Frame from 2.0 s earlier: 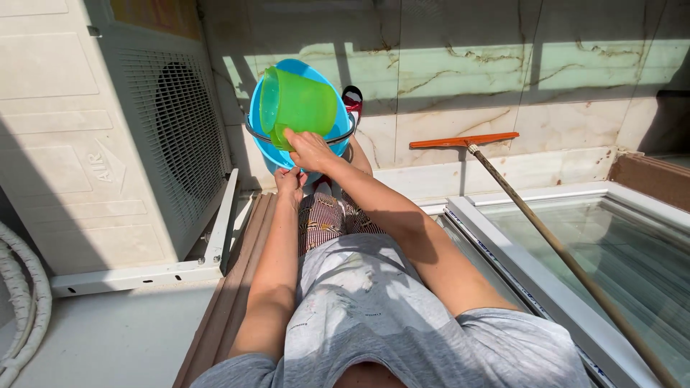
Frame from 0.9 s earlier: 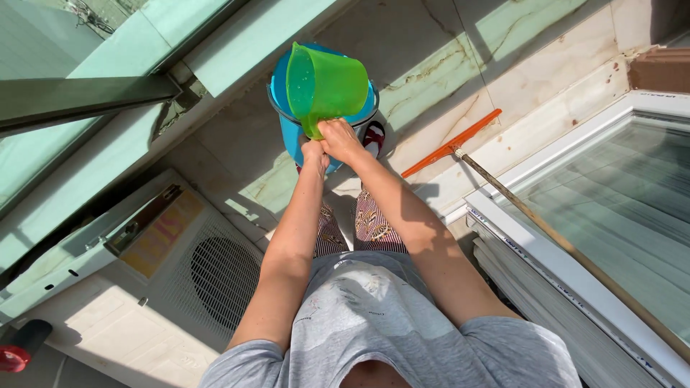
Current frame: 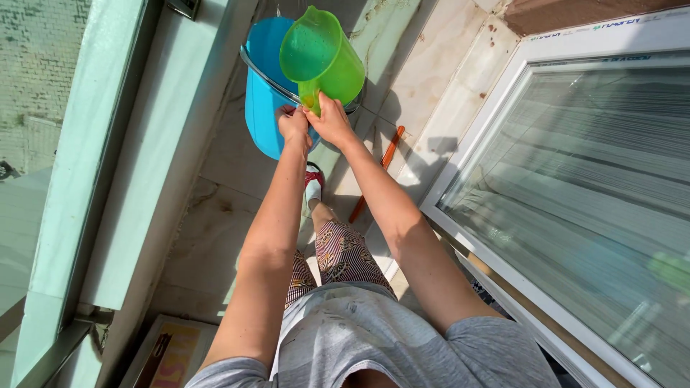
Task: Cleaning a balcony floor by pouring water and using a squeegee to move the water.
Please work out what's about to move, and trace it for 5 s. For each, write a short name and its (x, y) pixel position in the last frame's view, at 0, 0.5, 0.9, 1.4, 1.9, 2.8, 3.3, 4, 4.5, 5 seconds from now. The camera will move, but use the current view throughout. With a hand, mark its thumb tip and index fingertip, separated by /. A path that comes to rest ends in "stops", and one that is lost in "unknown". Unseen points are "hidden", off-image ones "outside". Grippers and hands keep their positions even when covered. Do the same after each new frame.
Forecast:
blue plastic bucket: (275, 97) (256, 160) (230, 284) (299, 283) (343, 266) (371, 377) outside (446, 367) (427, 299) (431, 307)
green plastic pitcher: (321, 59) (304, 198) (276, 315) (357, 277) (410, 279) outside outside outside (420, 316) (428, 316)
left hand: (301, 104)/(292, 106) (270, 214)/(258, 214) (244, 297)/(232, 297) (323, 267)/(311, 269) (359, 263)/(348, 262) (308, 370)/(302, 365) outside (422, 344)/(410, 327) (422, 315)/(416, 302) (415, 307)/(411, 297)
right hand: (304, 109)/(306, 100) (284, 228)/(290, 219) (253, 315)/(258, 306) (329, 273)/(335, 266) (373, 274)/(379, 272) outside outside (408, 385)/(406, 380) (396, 311)/(393, 310) (393, 312)/(385, 310)

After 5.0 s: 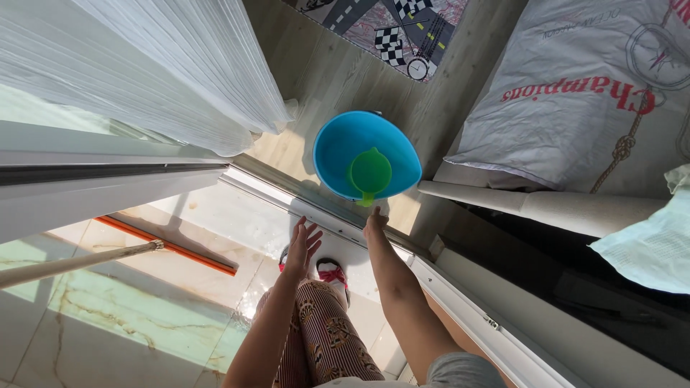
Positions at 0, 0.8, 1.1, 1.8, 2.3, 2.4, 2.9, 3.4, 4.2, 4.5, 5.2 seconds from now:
orange squeegee with wooden handle: (75, 262) (75, 262) outside outside outside outside outside outside outside outside outside
left hand: (302, 225)/(305, 215) outside/(70, 370) outside/(14, 378) outside outside outside outside outside outside outside outside
right hand: (379, 205)/(381, 211) outside outside unknown

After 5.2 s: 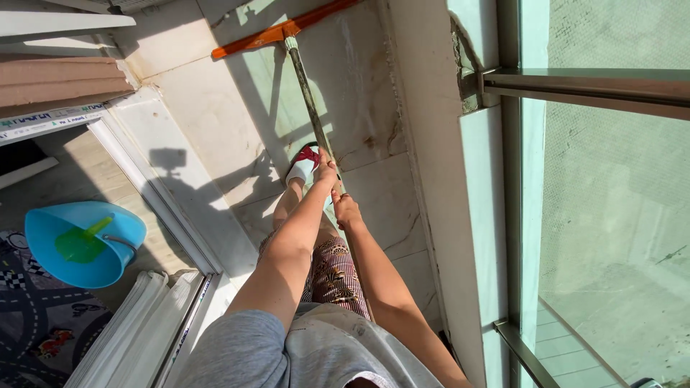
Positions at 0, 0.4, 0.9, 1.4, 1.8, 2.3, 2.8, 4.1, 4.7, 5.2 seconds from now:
orange squeegee with wooden handle: (318, 129) (303, 115) (300, 169) (256, 162) (257, 183) (294, 228) (294, 252) (213, 159) (244, 184) (272, 226)
left hand: (333, 155)/(321, 137) (325, 150)/(307, 133) (325, 211)/(312, 194) (277, 205)/(266, 187) (293, 232)/(281, 214) (322, 259)/(309, 243) (324, 274)/(309, 259) (268, 137)/(254, 146) (288, 170)/(285, 168) (311, 220)/(298, 222)
right hand: (334, 186)/(341, 198) (325, 170)/(333, 181) (324, 226)/(335, 233) (273, 217)/(285, 225) (287, 247)/(295, 256) (316, 280)/(323, 290) (318, 295)/(327, 300) (258, 159)/(283, 152) (296, 186)/(321, 179) (321, 229)/(338, 217)

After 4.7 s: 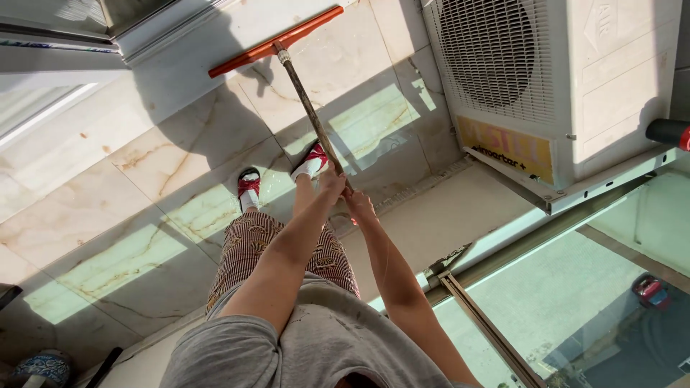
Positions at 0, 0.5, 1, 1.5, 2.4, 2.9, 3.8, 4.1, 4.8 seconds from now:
orange squeegee with wooden handle: (315, 122) (257, 148) (219, 158) (192, 181) (130, 211) (93, 226) (10, 270) (27, 279) (55, 305)
left hand: (340, 165)/(332, 156) (284, 191)/(269, 174) (254, 193)/(239, 176) (229, 217)/(214, 201) (165, 250)/(151, 231) (130, 263)/(118, 245) (46, 295)/(35, 280) (68, 317)/(58, 300) (84, 355)/(93, 343)
right hand: (343, 182)/(347, 199) (281, 205)/(291, 214) (250, 209)/(261, 222) (225, 229)/(237, 237) (158, 264)/(177, 271) (124, 278)/(144, 283) (35, 313)/(60, 317) (56, 336)/(80, 338) (74, 360)/(90, 369)

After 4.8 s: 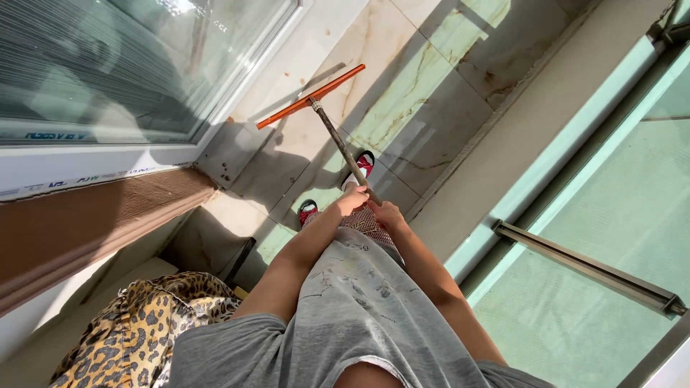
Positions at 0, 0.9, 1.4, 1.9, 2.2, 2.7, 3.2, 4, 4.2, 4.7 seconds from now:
orange squeegee with wooden handle: (343, 149) (446, 102) (524, 18) outside outside outside outside outside outside outside
left hand: (373, 194)/(372, 190) (405, 39)/(404, 40) outside outside outside outside (492, 26)/(489, 17) outside outside outside
right hand: (369, 196)/(377, 215) (441, 131)/(435, 145) (506, 42)/(495, 57) outside outside outside (516, 2)/(495, 19) outside outside outside

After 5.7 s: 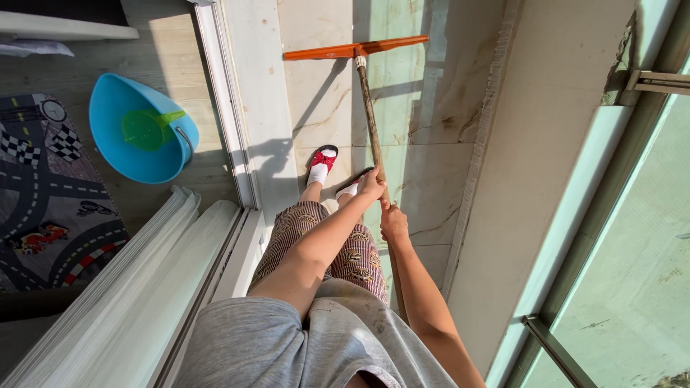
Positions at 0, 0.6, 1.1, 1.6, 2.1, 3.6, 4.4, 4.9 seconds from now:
orange squeegee with wooden handle: (373, 131) (368, 168) (383, 227) (436, 197) (474, 180) (390, 56) (383, 115) (386, 149)
left hand: (385, 180)/(377, 161) (375, 210)/(368, 191) (393, 273)/(385, 253) (431, 204)/(434, 196) (457, 184)/(473, 179) (372, 39)/(357, 16) (383, 75)/(374, 68) (380, 110)/(374, 107)
right hand: (384, 195)/(383, 213) (374, 227)/(375, 239) (395, 291)/(396, 300) (433, 209)/(429, 218) (477, 190)/(472, 192) (391, 14)/outside (398, 24)/(407, 2) (392, 84)/(400, 64)

